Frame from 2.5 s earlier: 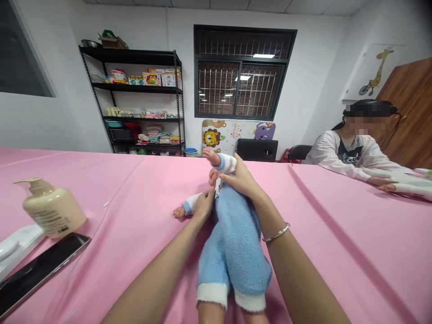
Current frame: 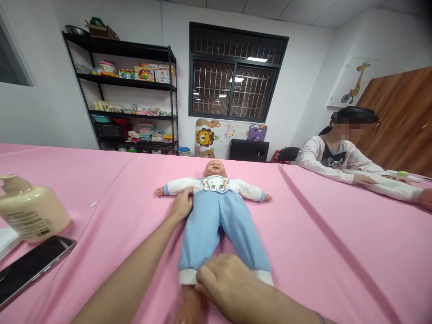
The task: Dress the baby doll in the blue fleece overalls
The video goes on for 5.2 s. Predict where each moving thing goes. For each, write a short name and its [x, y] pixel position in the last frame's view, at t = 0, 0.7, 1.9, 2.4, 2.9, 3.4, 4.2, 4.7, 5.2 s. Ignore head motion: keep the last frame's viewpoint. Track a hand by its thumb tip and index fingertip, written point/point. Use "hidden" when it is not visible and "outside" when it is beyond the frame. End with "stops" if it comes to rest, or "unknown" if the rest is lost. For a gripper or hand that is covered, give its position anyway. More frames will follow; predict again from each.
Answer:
baby doll in blue fleece overalls: [217, 209] [218, 208] [219, 208] [218, 203] [220, 202] [219, 221] stops
left hand: [191, 198]/[196, 187] [197, 193]/[197, 194] [197, 192]/[197, 200] [198, 192]/[199, 190] [203, 193]/[201, 198] [202, 200]/[193, 210] [200, 197]/[203, 191] [199, 197]/[202, 192] [204, 196]/[208, 188]
right hand: [202, 283]/[206, 291] [225, 215]/[224, 200] [238, 197]/[236, 200] [239, 198]/[235, 193] [238, 197]/[233, 197] [236, 205]/[244, 212] [233, 201]/[232, 192] [233, 199]/[233, 191] [243, 201]/[245, 198]

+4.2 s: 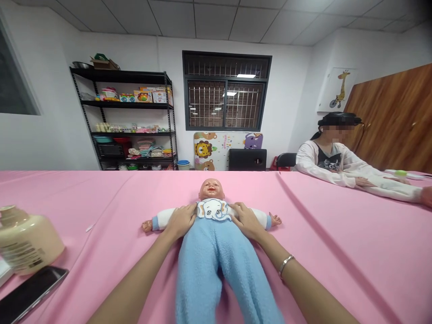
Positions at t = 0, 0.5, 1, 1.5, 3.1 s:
left hand: [197, 213]/[200, 206] [195, 213]/[199, 207] [200, 212]/[203, 204] [187, 209]/[188, 204] [187, 210]/[187, 212]
right hand: [230, 215]/[228, 206] [230, 213]/[230, 204] [241, 213]/[243, 210] [235, 215]/[242, 223] outside/[209, 316]

